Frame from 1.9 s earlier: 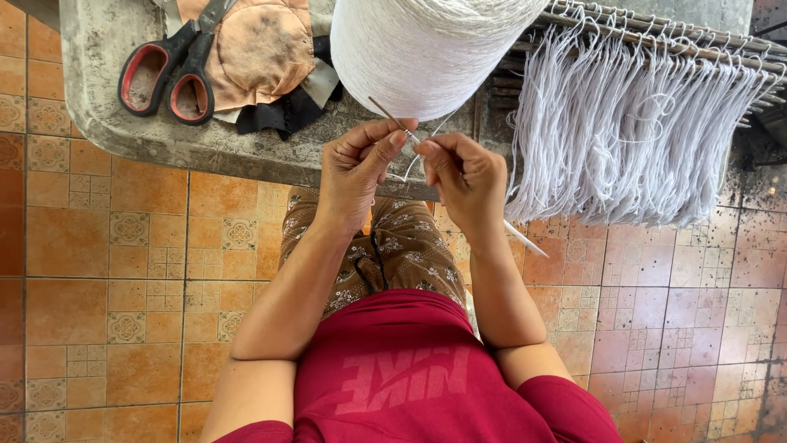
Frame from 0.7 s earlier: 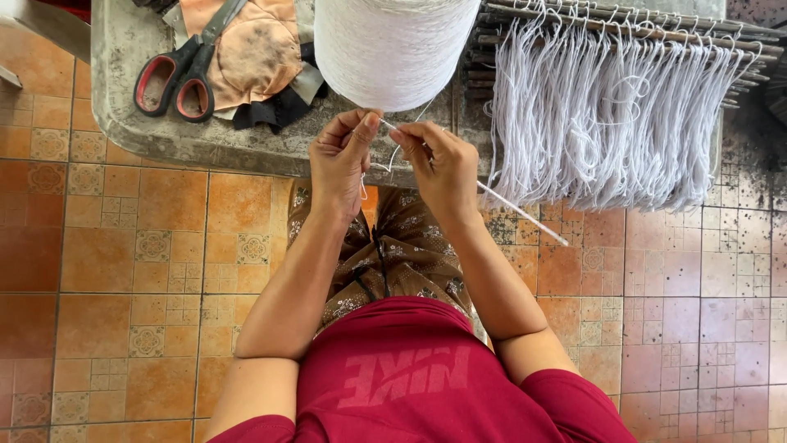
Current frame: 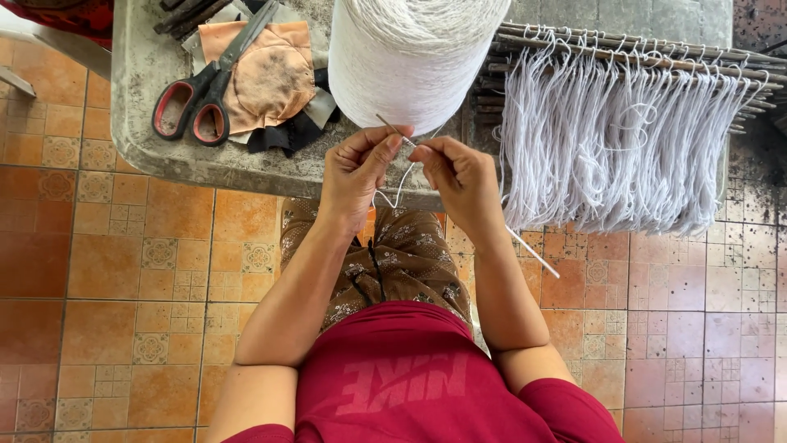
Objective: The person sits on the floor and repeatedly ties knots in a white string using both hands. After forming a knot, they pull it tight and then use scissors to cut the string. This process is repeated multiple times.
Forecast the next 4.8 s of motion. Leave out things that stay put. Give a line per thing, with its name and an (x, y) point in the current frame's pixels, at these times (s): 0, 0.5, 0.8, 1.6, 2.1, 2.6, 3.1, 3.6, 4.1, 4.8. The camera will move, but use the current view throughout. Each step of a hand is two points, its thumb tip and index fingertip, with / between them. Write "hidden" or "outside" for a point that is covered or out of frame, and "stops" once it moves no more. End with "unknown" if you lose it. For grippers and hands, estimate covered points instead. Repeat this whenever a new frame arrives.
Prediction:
thin stick wrapped in white string: (467, 196) (463, 187) (480, 178) (468, 199) (476, 193) (494, 188) (485, 192) (476, 210) (471, 214) (479, 224)
left hand: (403, 137)/(406, 133) (404, 136)/(408, 133) (404, 135)/(405, 133) (396, 138)/(400, 131) (387, 139)/(391, 133) (388, 137)/(389, 134) (398, 136)/(399, 131) (406, 149)/(407, 142) (408, 157)/(406, 152) (404, 165)/(407, 151)
right hand: (417, 149)/(412, 160) (415, 149)/(414, 159) (414, 143)/(418, 144) (413, 152)/(412, 163) (410, 151)/(408, 152) (405, 146)/(404, 147) (406, 148)/(404, 140) (415, 163)/(409, 166) (414, 171)/(408, 171) (419, 177)/(411, 179)

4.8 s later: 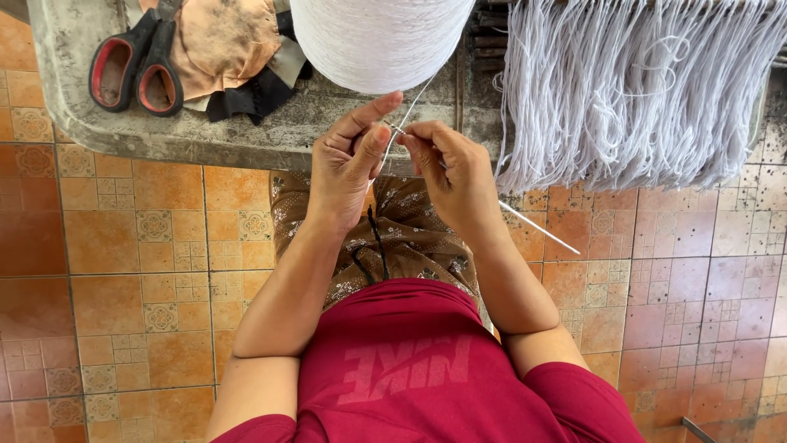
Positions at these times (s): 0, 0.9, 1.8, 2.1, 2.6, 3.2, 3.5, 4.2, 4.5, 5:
thin stick wrapped in white string: (480, 191) (469, 187) (468, 198) (470, 194) (478, 201) (474, 192) (496, 190) (491, 206) (420, 160) (475, 208)
strand of white string: (390, 144) (389, 160) (387, 167) (393, 163) (386, 172) (391, 174) (390, 167) (403, 139) (411, 147) (407, 141)
left hand: (390, 126)/(394, 107) (405, 134)/(401, 122) (395, 134)/(398, 125) (397, 137)/(401, 128) (398, 137)/(396, 133) (395, 136)/(396, 131) (387, 148)/(393, 151) (396, 159)/(398, 160) (388, 163)/(391, 160) (384, 151)/(386, 156)
right hand: (409, 138)/(400, 141) (417, 143)/(410, 153) (403, 151)/(394, 149) (410, 149)/(403, 152) (407, 149)/(405, 153) (409, 146)/(405, 155) (409, 143)/(417, 155) (402, 165)/(409, 183) (404, 148)/(407, 146) (398, 152)/(397, 149)

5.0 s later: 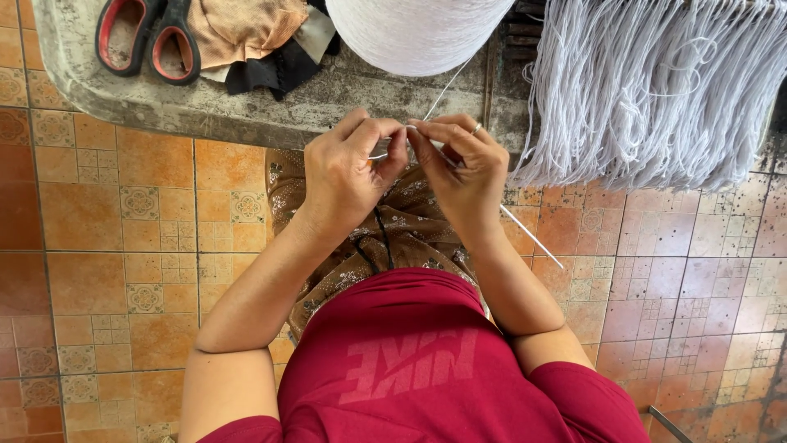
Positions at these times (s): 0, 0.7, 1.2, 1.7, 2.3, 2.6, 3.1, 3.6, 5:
black and red scissors: (161, 11) (161, 11) (161, 11) (161, 11) (161, 11) (161, 11) (161, 0) (388, 213) (458, 107)
thin stick wrapped in white string: (487, 194) (453, 210) (425, 138) (434, 123) (447, 104) (454, 93) (465, 124) (470, 152) (461, 160)
strand of white string: (421, 121) (408, 152) (409, 128) (403, 148) (420, 110) (391, 146) (397, 118) (403, 119) (397, 125)
left hand: (396, 130)/(398, 135) (414, 170)/(409, 179) (366, 133)/(381, 148) (395, 118)/(404, 130) (424, 107)/(424, 117) (307, 36)/(334, 45) (165, 51)/outside (396, 233)/(398, 197) (430, 163)/(434, 102)
right hand: (410, 131)/(410, 128) (429, 126)/(419, 132) (415, 142)/(409, 138) (423, 105)/(416, 108) (434, 97)/(432, 99) (430, 84)/(426, 88) (456, 79)/(457, 69) (487, 68)/(488, 60) (490, 93)/(485, 87)

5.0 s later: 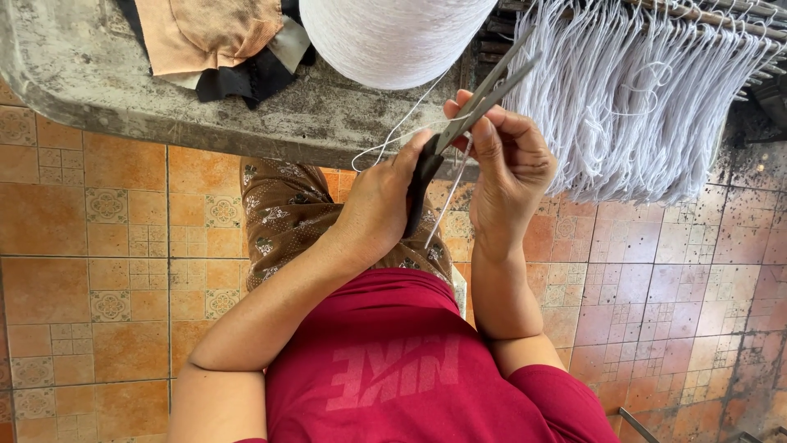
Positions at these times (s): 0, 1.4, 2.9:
black and red scissors: (450, 133) (240, 52) (276, 70)
thin stick wrapped in white string: (453, 187) (477, 189) (487, 178)
left hand: (420, 185)/(425, 125) (288, 80)/(251, 56) (457, 220)/(457, 212)
right hand: (483, 123)/(477, 116) (490, 113)/(481, 115) (478, 182)/(468, 162)

